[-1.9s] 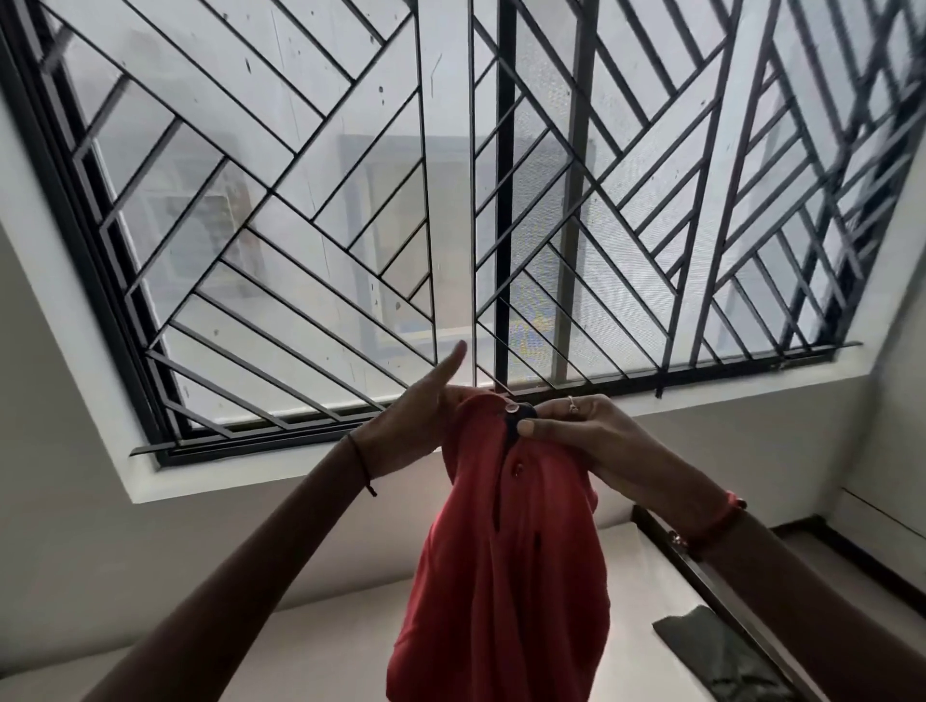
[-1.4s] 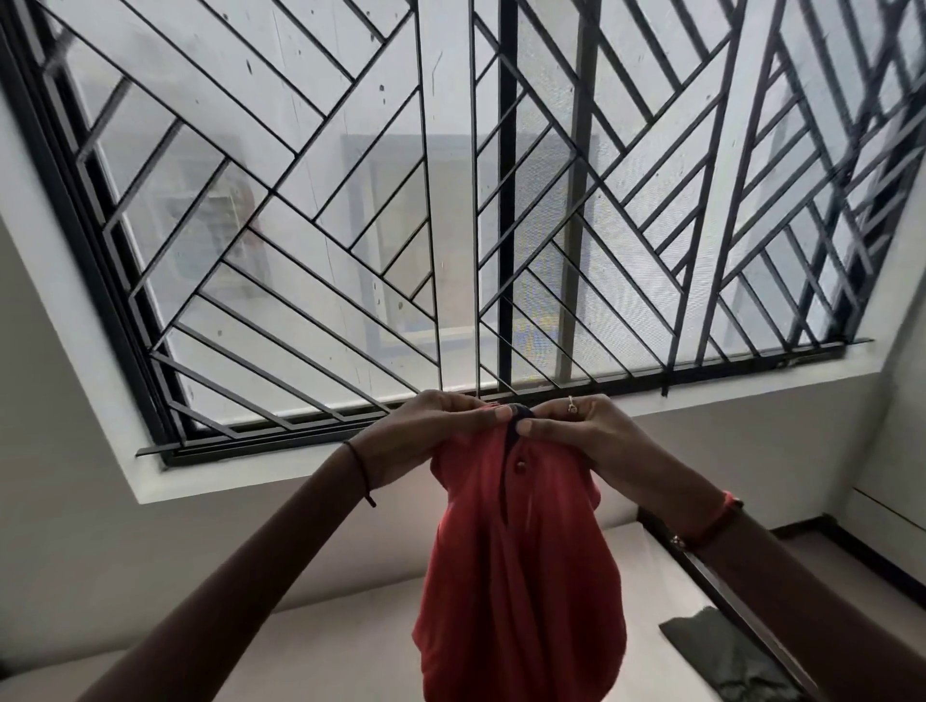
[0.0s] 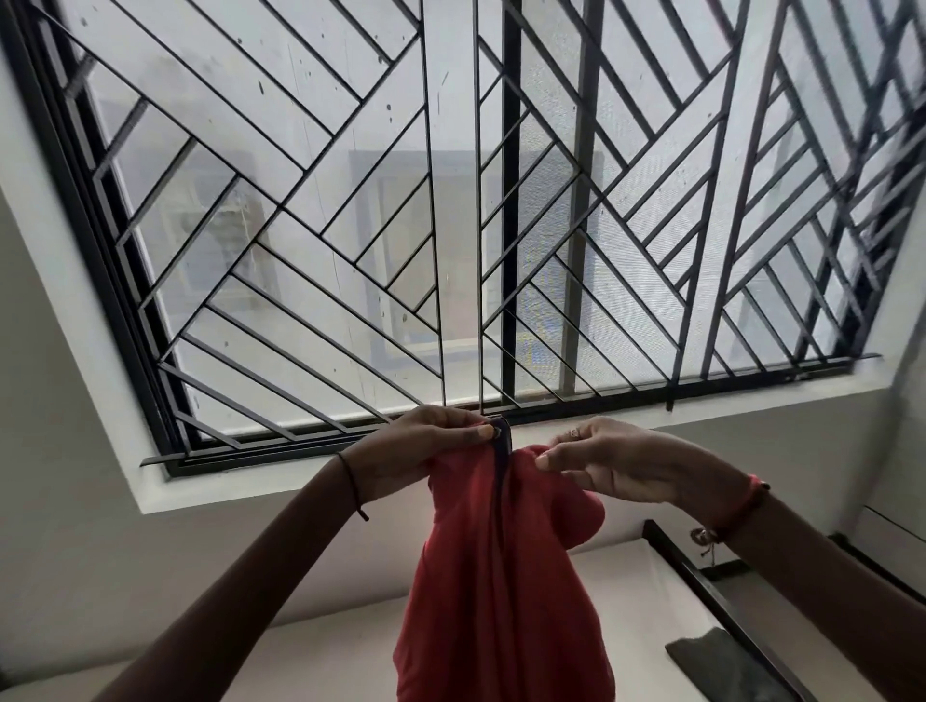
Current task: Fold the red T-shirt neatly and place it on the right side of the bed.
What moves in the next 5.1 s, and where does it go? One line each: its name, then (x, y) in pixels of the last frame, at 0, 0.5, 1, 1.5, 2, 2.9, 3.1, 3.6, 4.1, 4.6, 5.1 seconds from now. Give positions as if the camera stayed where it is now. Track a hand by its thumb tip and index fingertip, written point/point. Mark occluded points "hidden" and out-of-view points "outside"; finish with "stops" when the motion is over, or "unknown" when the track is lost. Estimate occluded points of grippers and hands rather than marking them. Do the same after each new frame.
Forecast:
red polo T-shirt: (503, 591) (517, 582) (518, 561) (503, 563) (513, 560) (501, 552) (501, 553) (496, 548) (497, 549) (525, 552) (532, 527)
left hand: (492, 433)/(505, 440) (501, 417)/(517, 426) (500, 394)/(511, 403) (500, 393)/(511, 404) (499, 387)/(513, 392) (518, 410)/(490, 368) (512, 399)/(481, 372) (498, 406)/(469, 377) (498, 399)/(468, 379) (473, 419)/(503, 431) (468, 441)/(452, 442)
right hand: (540, 468)/(529, 466) (526, 416)/(520, 407) (523, 392)/(511, 381) (517, 391)/(508, 378) (506, 393)/(494, 384) (510, 395)/(498, 391) (504, 394)/(492, 390) (508, 397)/(502, 395) (513, 392)/(498, 393) (516, 388)/(514, 369) (553, 361)/(551, 336)

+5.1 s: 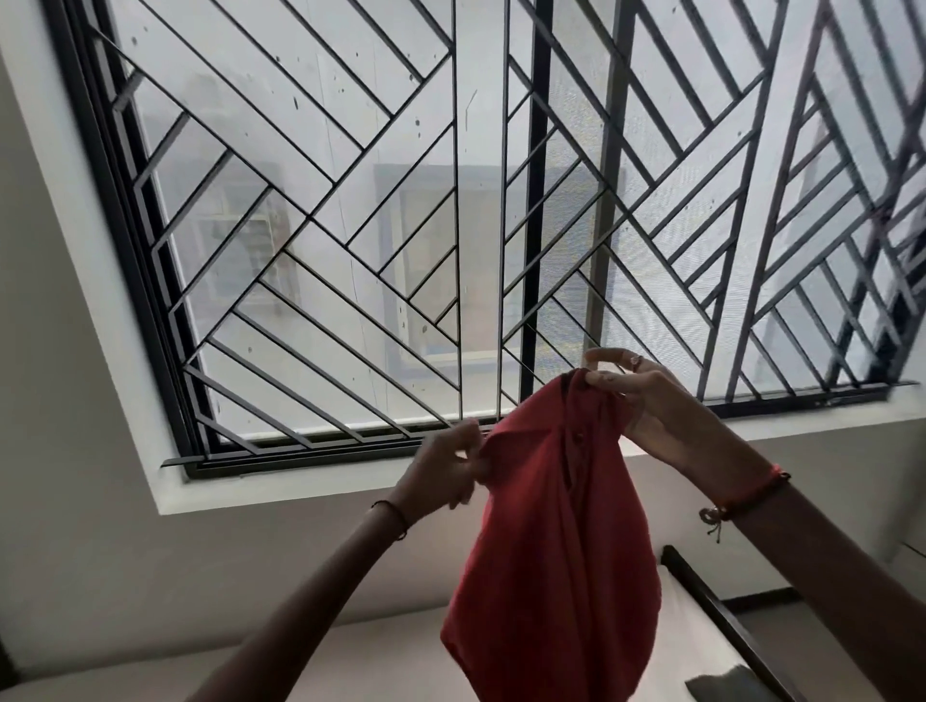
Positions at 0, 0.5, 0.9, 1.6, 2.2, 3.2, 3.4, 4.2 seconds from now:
red polo T-shirt: (558, 553) (581, 549) (598, 573) (519, 604) (511, 616) (415, 599) (440, 601) (532, 566)
left hand: (492, 459)/(477, 459) (534, 404)/(552, 450) (508, 428)/(520, 426) (536, 448)/(553, 435) (491, 520)/(493, 511) (416, 399)/(429, 412) (388, 423)/(402, 430) (456, 439)/(460, 447)
right hand: (584, 381)/(582, 355) (603, 364)/(595, 337) (650, 410)/(636, 380) (541, 469)/(521, 455) (489, 460)/(480, 461) (510, 610)/(494, 570) (532, 526)/(548, 509) (582, 391)/(574, 369)

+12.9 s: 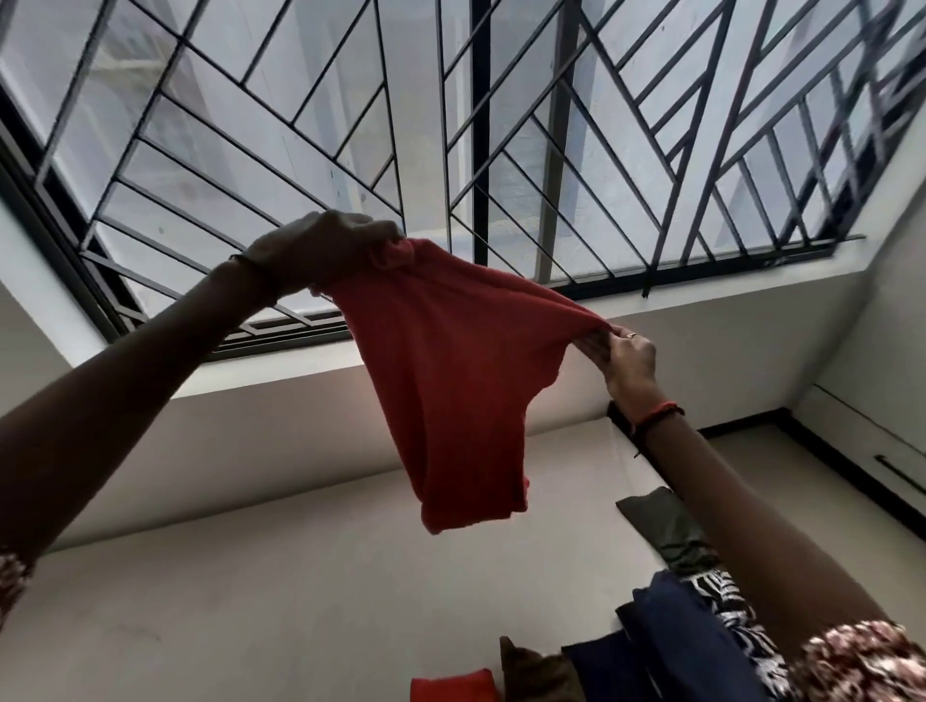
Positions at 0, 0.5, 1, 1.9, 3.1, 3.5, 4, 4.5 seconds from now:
red polo T-shirt: (460, 379) (447, 377) (473, 448) (435, 571) (427, 566) (421, 584) (417, 575) (414, 570)
right hand: (604, 339)/(593, 326) (612, 334)/(598, 328) (579, 369)/(573, 353) (513, 659)/(502, 655) (407, 546)/(408, 542) (406, 550)/(401, 533) outside/(344, 668) (351, 698)/outside

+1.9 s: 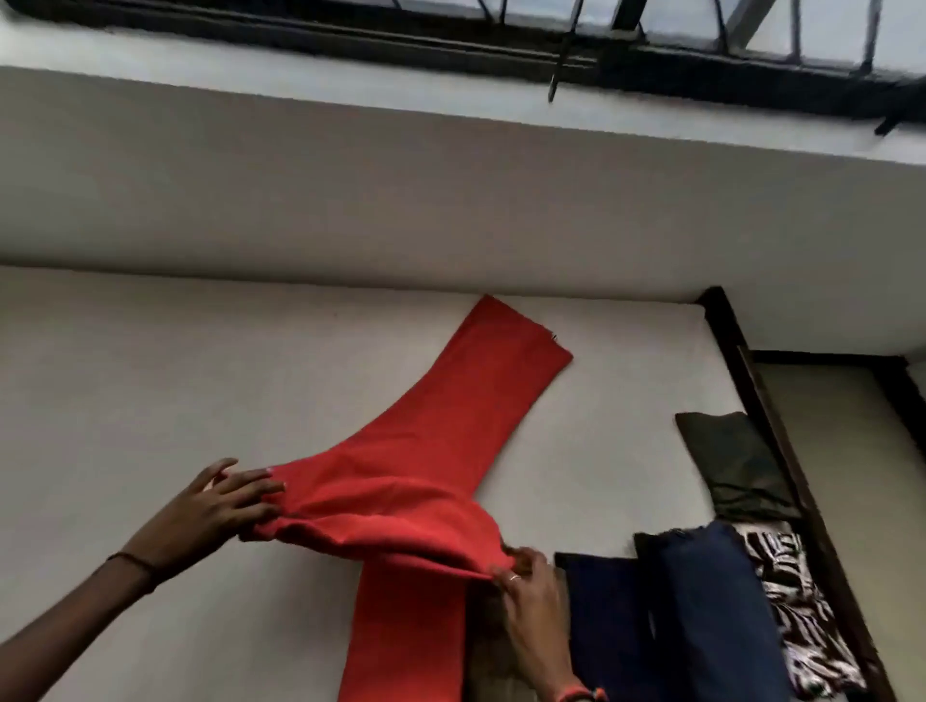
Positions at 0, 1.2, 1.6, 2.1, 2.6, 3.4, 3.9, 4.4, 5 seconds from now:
red polo T-shirt: (430, 449) (422, 427) (409, 444) (405, 436) (403, 434) (436, 416) (433, 416) (430, 422) (422, 440)
left hand: (243, 519)/(272, 510) (250, 536)/(248, 554) (264, 531)/(253, 556) (267, 541)/(238, 560) (324, 447)/(345, 490) (335, 487)/(336, 499) (338, 483)/(340, 495) (347, 454)/(341, 466) (397, 443)/(393, 486)
right hand: (505, 583)/(491, 570) (402, 393)/(404, 388) (400, 396)/(399, 375) (282, 570)/(296, 510) (291, 557)/(303, 567) (400, 447)/(408, 457) (319, 506)/(370, 448) (357, 534)/(380, 484) (357, 495)/(360, 484)

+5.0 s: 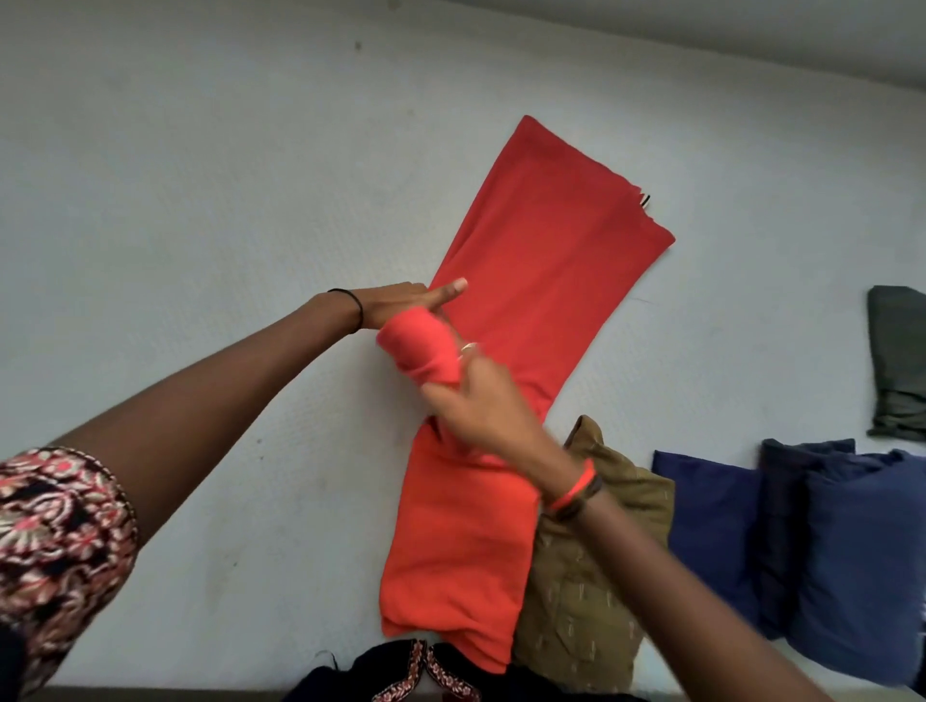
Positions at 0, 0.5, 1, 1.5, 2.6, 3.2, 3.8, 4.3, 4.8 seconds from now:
red polo T-shirt: (524, 290) (534, 270) (536, 248) (545, 251) (589, 237) (554, 261) (502, 542) (480, 550) (480, 557)
left hand: (478, 289)/(458, 347) (469, 264)/(447, 310) (473, 243)/(464, 250) (521, 256)/(536, 250) (537, 253)/(536, 259) (524, 218)/(546, 233) (483, 492)/(495, 492) (467, 548)/(426, 495) (440, 556)/(380, 512)
right hand: (417, 375)/(419, 353) (523, 259)/(525, 264) (468, 322)/(530, 254) (480, 351)/(492, 276) (604, 191)/(598, 199) (602, 217)/(566, 239) (555, 538)/(546, 481) (515, 554)/(523, 514) (533, 551)/(565, 529)

